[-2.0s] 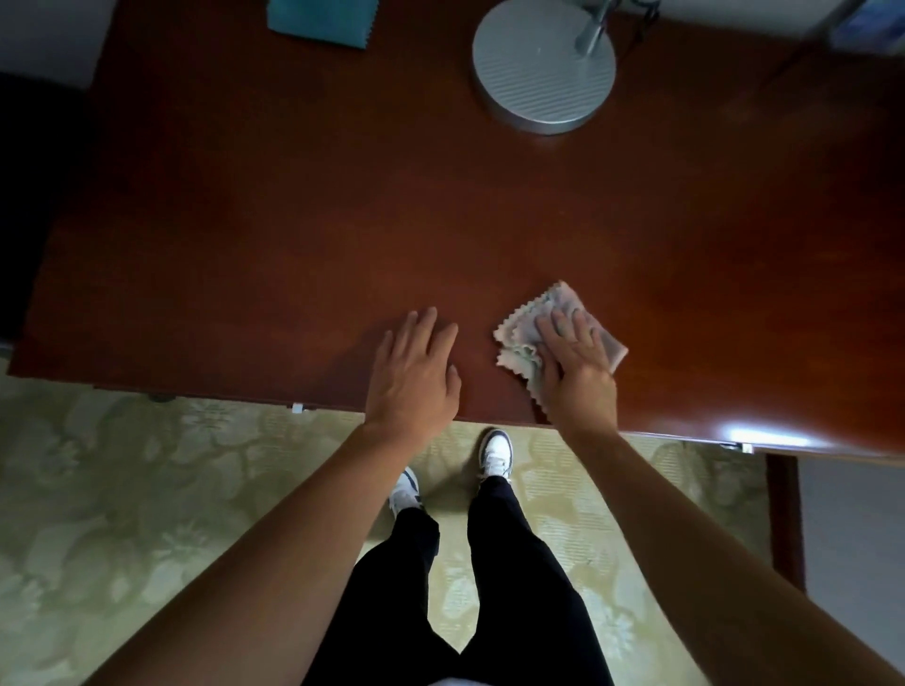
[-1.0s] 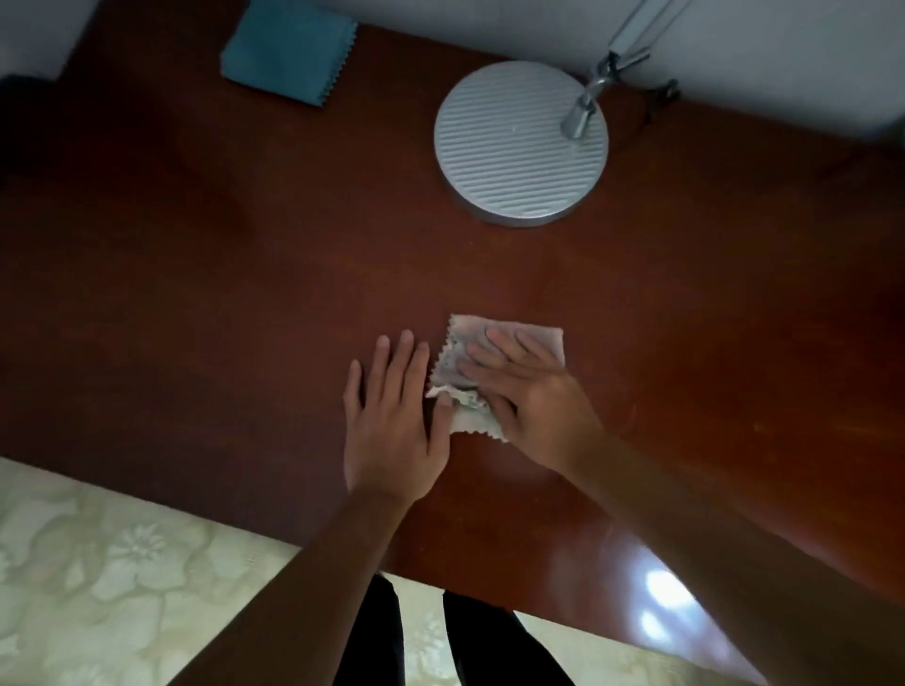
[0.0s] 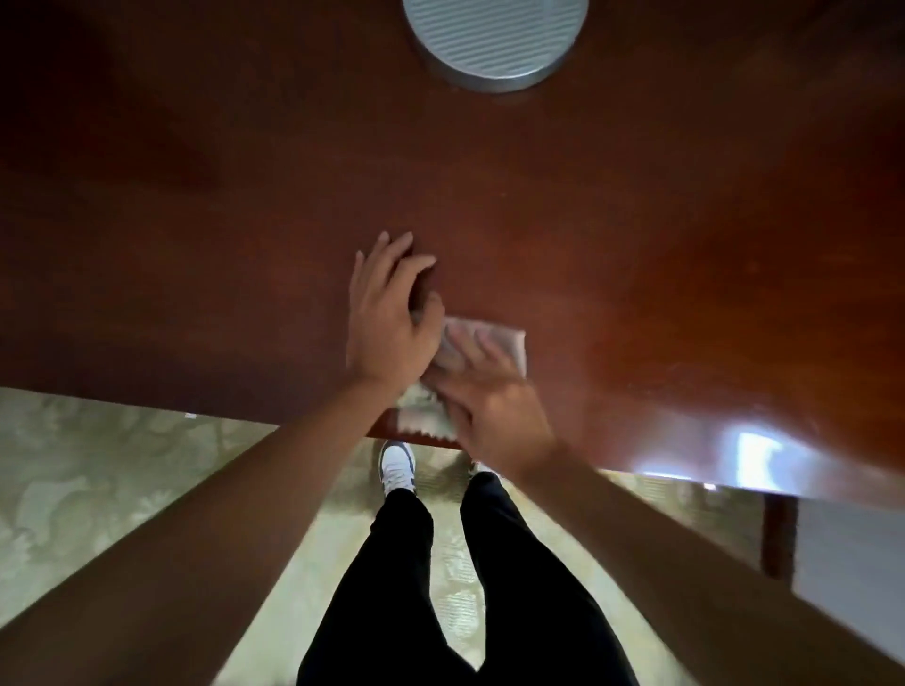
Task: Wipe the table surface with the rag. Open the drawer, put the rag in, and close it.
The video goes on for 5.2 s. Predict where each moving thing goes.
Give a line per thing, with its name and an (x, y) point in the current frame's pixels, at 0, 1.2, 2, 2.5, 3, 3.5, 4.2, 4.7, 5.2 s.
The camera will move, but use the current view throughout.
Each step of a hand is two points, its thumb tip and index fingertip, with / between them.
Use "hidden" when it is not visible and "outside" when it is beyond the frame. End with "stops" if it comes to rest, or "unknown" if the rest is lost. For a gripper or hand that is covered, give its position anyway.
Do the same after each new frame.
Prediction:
white and pink rag: (461, 371) outside outside (799, 459) (673, 476) (649, 494) (636, 513) (424, 476) (272, 388)
left hand: (430, 293)/(429, 260) outside (837, 426)/(858, 386) (739, 475)/(755, 445) (626, 497)/(623, 472) (606, 504)/(604, 476) (594, 523)/(592, 508) (369, 531)/(372, 507) (177, 445)/(157, 429)
right hand: (446, 389)/(424, 374) outside outside (791, 471)/(772, 443) (695, 510)/(703, 479) (697, 498)/(691, 479) (685, 499)/(684, 495) (453, 438)/(445, 433) (277, 384)/(279, 369)

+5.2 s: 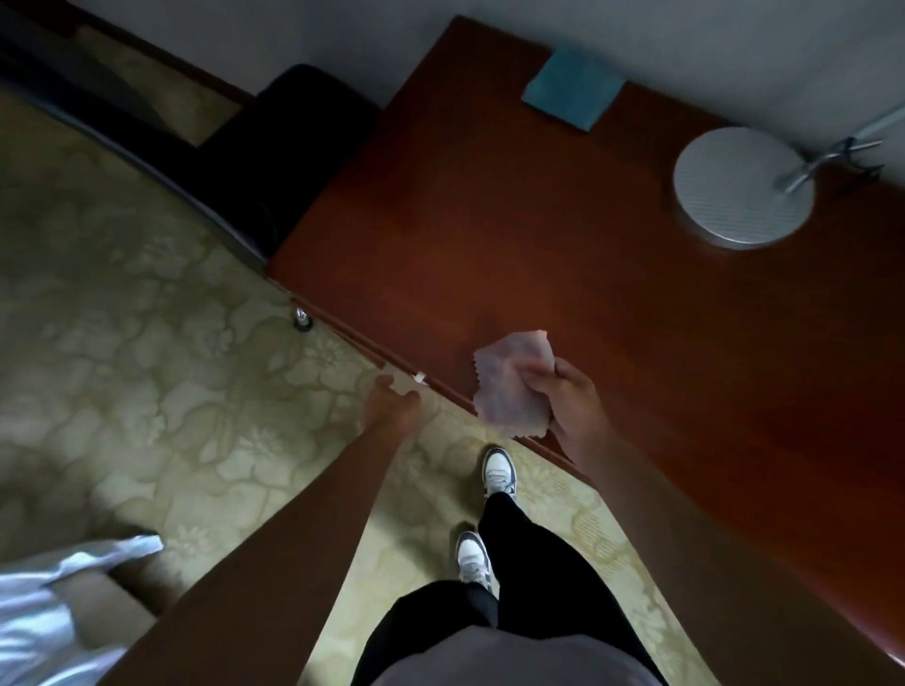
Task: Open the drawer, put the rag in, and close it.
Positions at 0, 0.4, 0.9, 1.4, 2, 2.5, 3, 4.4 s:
white and pink rag: (513, 382) (480, 374) (452, 404) (392, 402) (391, 448) (385, 457) (297, 397) hidden
wooden drawer with metal ring pull: (421, 376) (422, 375) (416, 376) (374, 400) (361, 449) (356, 459) (373, 451) (364, 344)
left hand: (410, 395)/(391, 379) (432, 378)/(419, 378) (425, 387)/(414, 397) (373, 461)/(368, 469) (327, 504)/(304, 531) (369, 450)/(356, 435) (270, 393)/(266, 346) (347, 305)/(311, 302)
right hand: (521, 380)/(521, 371) (491, 369)/(490, 364) (462, 413)/(464, 390) (404, 405)/(402, 383) (399, 459)/(394, 439) (405, 474)/(401, 454) (297, 457)/(321, 414) (374, 365)/(377, 318)

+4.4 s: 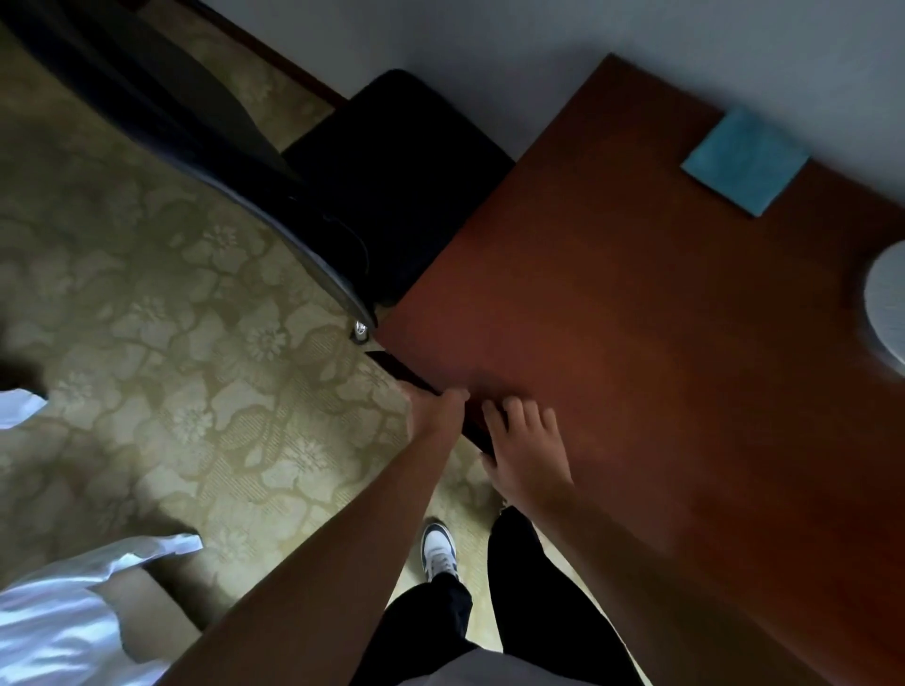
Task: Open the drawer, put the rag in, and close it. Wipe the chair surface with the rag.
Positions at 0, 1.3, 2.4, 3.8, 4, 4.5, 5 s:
teal rag: (745, 161) (765, 142) outside outside outside outside outside
left hand: (469, 392)/(421, 374) (648, 208)/(654, 203) outside outside outside outside outside
right hand: (490, 462)/(497, 408) (743, 150)/(739, 151) outside outside outside outside outside

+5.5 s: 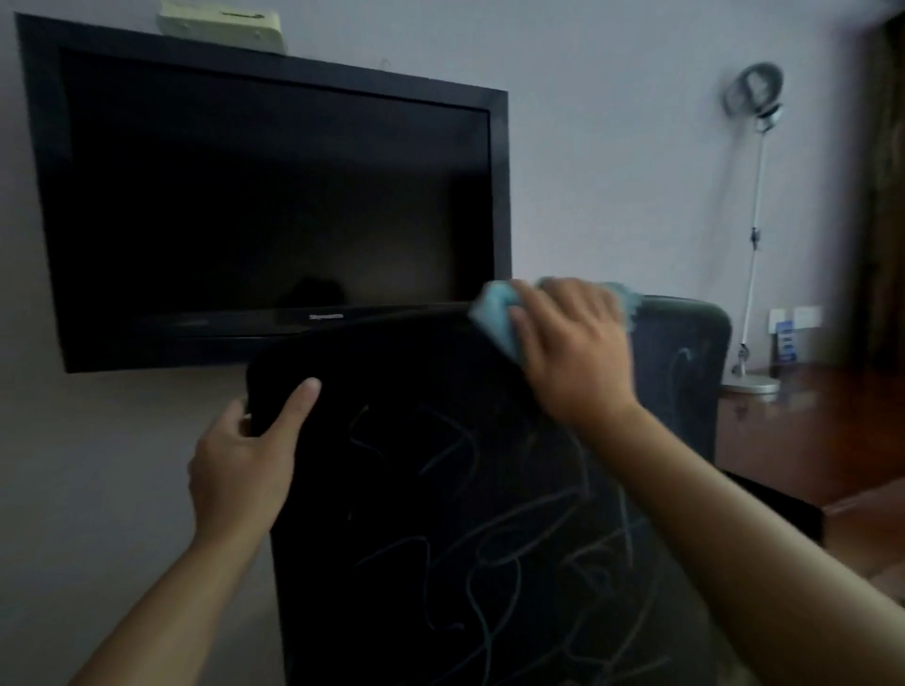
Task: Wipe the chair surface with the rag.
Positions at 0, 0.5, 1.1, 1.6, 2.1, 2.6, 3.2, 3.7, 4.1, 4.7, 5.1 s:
teal rag: (549, 311) (619, 339) (359, 489) (367, 535) (378, 534) (432, 467) (482, 539) (358, 498) (301, 401) (376, 522) (444, 620)
left hand: (303, 379)/(288, 416) (314, 377)/(299, 395) (275, 467)/(286, 444) (312, 470)/(273, 438) (330, 513)/(253, 447) (320, 498)/(248, 455) (308, 542)/(249, 487) (285, 557)/(253, 503) (283, 603)/(278, 549) (304, 682)/(287, 619) (343, 655)/(272, 655)
right hand: (521, 303)/(522, 288) (573, 343)/(607, 295) (349, 539)/(303, 496) (344, 608)/(308, 551) (352, 607)/(324, 550) (401, 530)/(379, 477) (449, 593)/(429, 546) (337, 571)/(299, 523) (270, 461)/(243, 412) (348, 579)/(317, 537) (433, 677)/(392, 630)

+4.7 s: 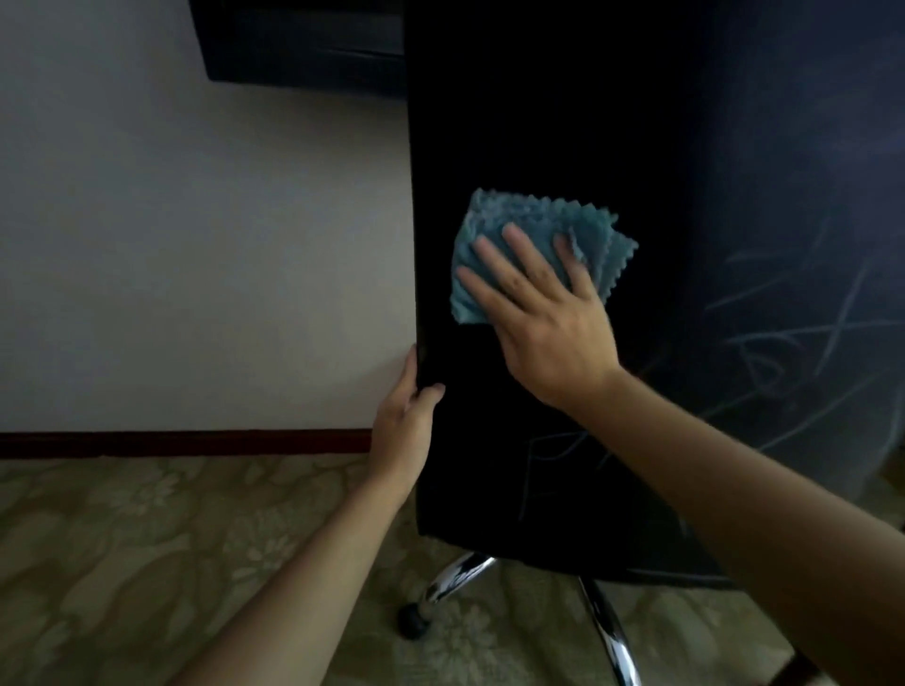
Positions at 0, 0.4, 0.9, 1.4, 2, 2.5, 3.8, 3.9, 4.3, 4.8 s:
teal rag: (537, 255) (584, 371) (618, 377) (576, 462) (560, 475) (503, 482) (591, 486) (603, 529) (704, 361) (740, 402)
left hand: (445, 386)/(427, 341) (482, 375)/(414, 363) (498, 323)/(425, 339) (495, 344)/(426, 345) (478, 400)/(422, 377) (469, 412)/(427, 387) (565, 435)/(569, 394) (580, 451)/(592, 409) (623, 421)/(654, 365) (606, 454)/(649, 404)
right hand: (498, 307)/(471, 259) (561, 414)/(533, 365) (603, 417)/(566, 376) (574, 511)/(536, 470) (550, 524)/(520, 474) (499, 518)/(463, 476) (570, 525)/(551, 478) (588, 571)/(567, 520) (661, 403)/(664, 351) (694, 430)/(716, 381)

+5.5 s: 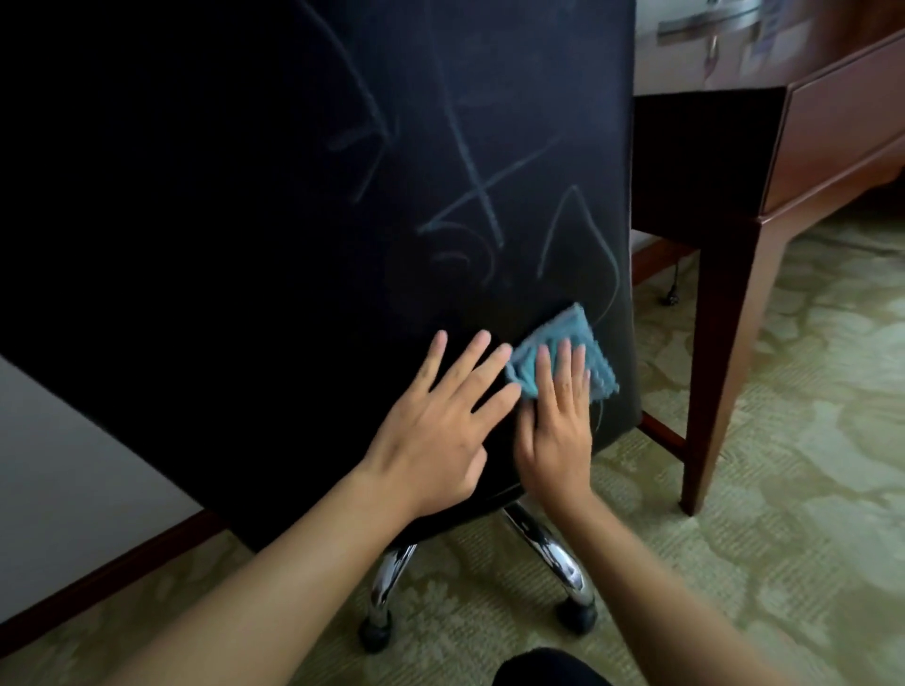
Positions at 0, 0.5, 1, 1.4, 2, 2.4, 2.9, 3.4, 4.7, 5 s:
teal rag: (563, 359) (609, 345) (608, 399) (518, 443) (615, 404) (544, 475) (541, 394) (449, 194) (530, 172) outside
left hand: (466, 441)/(505, 376) (468, 450)/(506, 388) (469, 447)/(497, 409) (478, 441)/(508, 391) (471, 430)/(505, 384) (477, 428)/(495, 396) (476, 434)/(518, 372) (362, 271)/(341, 188) (408, 98)/outside (424, 117)/outside
right hand: (528, 395)/(551, 346) (585, 366)/(616, 320) (589, 408)/(624, 366) (478, 467)/(498, 423) (596, 401)/(631, 377) (550, 474)/(548, 469) (503, 430)/(516, 377) (411, 256)/(391, 184) (484, 233)/(482, 153) (473, 56)/outside

